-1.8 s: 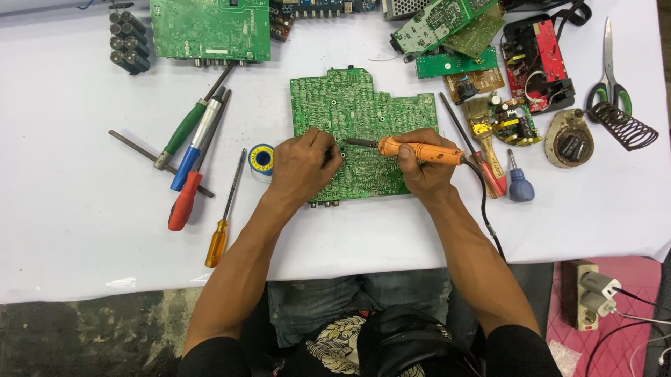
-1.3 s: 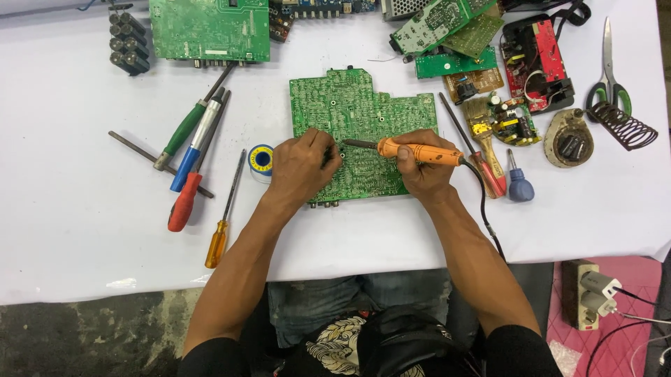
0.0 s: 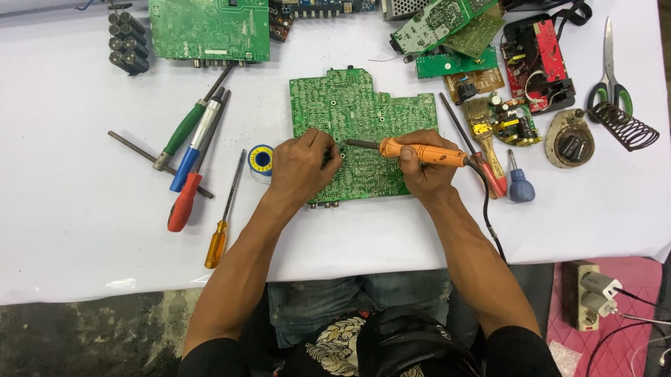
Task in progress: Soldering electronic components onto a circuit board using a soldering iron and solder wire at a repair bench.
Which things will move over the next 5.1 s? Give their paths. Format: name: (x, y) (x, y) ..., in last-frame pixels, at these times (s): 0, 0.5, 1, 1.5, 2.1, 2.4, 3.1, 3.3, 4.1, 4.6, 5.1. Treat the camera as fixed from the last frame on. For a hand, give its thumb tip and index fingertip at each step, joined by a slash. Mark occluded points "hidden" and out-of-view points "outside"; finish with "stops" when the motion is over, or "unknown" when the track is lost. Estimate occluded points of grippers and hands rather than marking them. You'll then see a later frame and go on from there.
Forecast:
orange soldering iron: (406, 151) (403, 149) (403, 149) (406, 149) (404, 151) (403, 150) (388, 134) (385, 139) (386, 139) (421, 124) (435, 156)
left hand: (331, 149)/(328, 148) (331, 149)/(329, 148) (331, 148)/(328, 148) (329, 148)/(328, 147) (329, 149)/(328, 148) (330, 149)/(328, 148) (353, 151)/(358, 150) (353, 152)/(356, 150) (355, 154)/(357, 152) (348, 152)/(351, 151) (352, 162)/(351, 160)
right hand: (402, 145)/(397, 142) (400, 140)/(393, 138) (400, 143)/(393, 139) (401, 144)/(396, 141) (401, 143)/(395, 139) (399, 143)/(395, 139) (366, 153)/(371, 136) (365, 153)/(366, 146) (366, 149)/(371, 145) (412, 140)/(405, 121) (448, 149)/(432, 143)

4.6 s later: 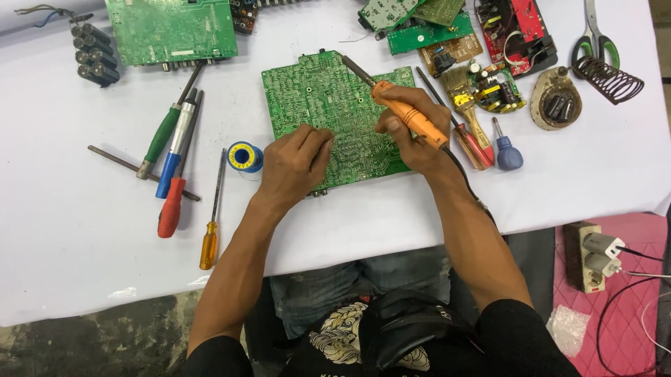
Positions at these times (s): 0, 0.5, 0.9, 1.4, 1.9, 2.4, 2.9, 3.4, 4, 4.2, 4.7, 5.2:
orange soldering iron: (394, 101) (415, 132) (415, 135) (411, 140) stops
left hand: (328, 139)/(331, 137) (335, 149)/(333, 147) (333, 150)/(333, 149) (331, 150)/(330, 152) (328, 151)/(329, 152) (329, 150)/(328, 153) (329, 151)/(328, 154) (330, 151)/(329, 154) stops
right hand: (386, 118)/(378, 99) (427, 123)/(413, 119) (426, 122)/(411, 125) (423, 130)/(410, 132) (423, 130)/(411, 133) (425, 130)/(411, 134) (419, 129)/(409, 134) (420, 131)/(409, 135) stops

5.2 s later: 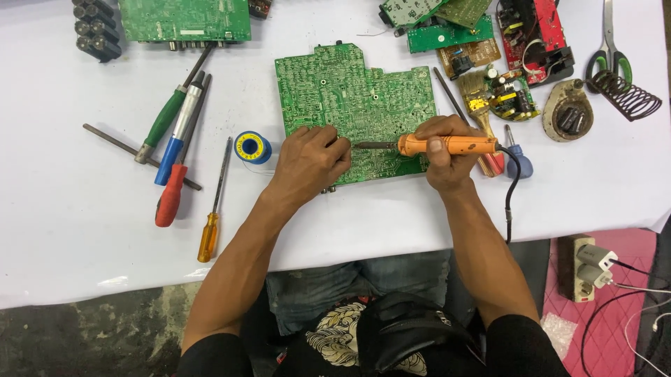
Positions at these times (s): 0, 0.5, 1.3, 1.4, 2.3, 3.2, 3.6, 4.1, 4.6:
orange soldering iron: (423, 145) (425, 145) (424, 146) (424, 146) (423, 145) (429, 137) (416, 112) (392, 124) (392, 118)
thin solder wire: (351, 146) (351, 146) (352, 147) (351, 147) (352, 147) (352, 146) (355, 139) (362, 143) (365, 143)
left hand: (344, 145)/(338, 156) (343, 145)/(341, 153) (342, 146)/(339, 154) (343, 145)/(339, 153) (344, 146)/(341, 152) (344, 146)/(342, 150) (351, 142)/(349, 142) (354, 143)/(358, 142) (358, 147)/(358, 142)
right hand: (432, 137)/(421, 137) (438, 135)/(423, 137) (434, 138)/(424, 140) (434, 136)/(424, 139) (431, 132)/(422, 137) (441, 122)/(428, 126) (383, 137)/(397, 121) (364, 141)/(371, 129) (370, 139)/(379, 133)

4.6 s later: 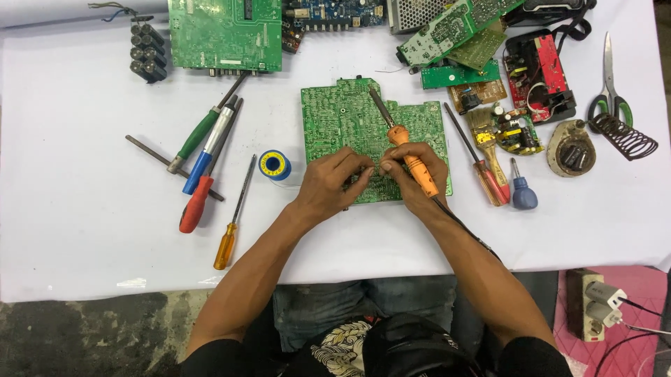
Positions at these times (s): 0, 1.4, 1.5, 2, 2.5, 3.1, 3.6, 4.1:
orange soldering iron: (404, 145) (412, 162) (410, 162) (408, 163) (408, 163) (425, 161) (411, 162) (409, 161)
thin solder wire: (377, 165) (345, 140) stops
left hand: (371, 168)/(371, 164) (337, 145)/(335, 146) stops
right hand: (382, 162)/(391, 157) (412, 157)/(414, 154) (409, 159)/(411, 154) (407, 161)/(409, 157) (406, 160)/(408, 157) (426, 157)/(423, 154) (406, 156)/(407, 154) (405, 156)/(405, 154)

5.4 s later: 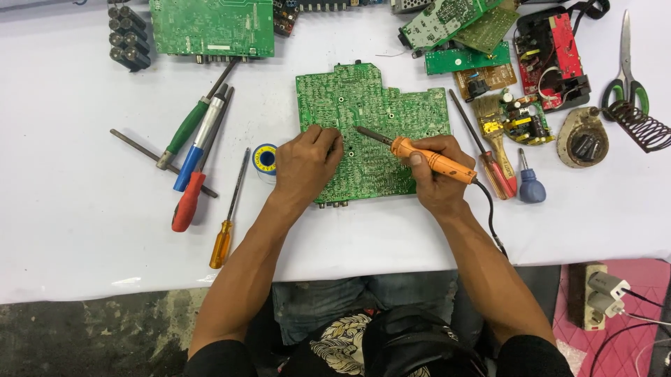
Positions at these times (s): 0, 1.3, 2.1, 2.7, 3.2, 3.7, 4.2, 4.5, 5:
orange soldering iron: (415, 155) (412, 155) (412, 153) (420, 136) (403, 141) (399, 143) (438, 128) (465, 134) (472, 160)
thin solder wire: (345, 131) (344, 132) (344, 131) (371, 151) (378, 159) stops
left hand: (338, 138)/(335, 138) (339, 138)/(335, 138) (338, 138)/(336, 139) (364, 154)/(365, 152) (369, 159)/(370, 158) stops
right hand: (410, 151)/(410, 146) (408, 150)/(409, 147) (408, 151)/(410, 145) (399, 154)/(408, 142) (380, 161)/(390, 147) (382, 153)/(387, 146) (420, 143)/(425, 132) (456, 141)/(469, 130) (489, 171)/(474, 151)

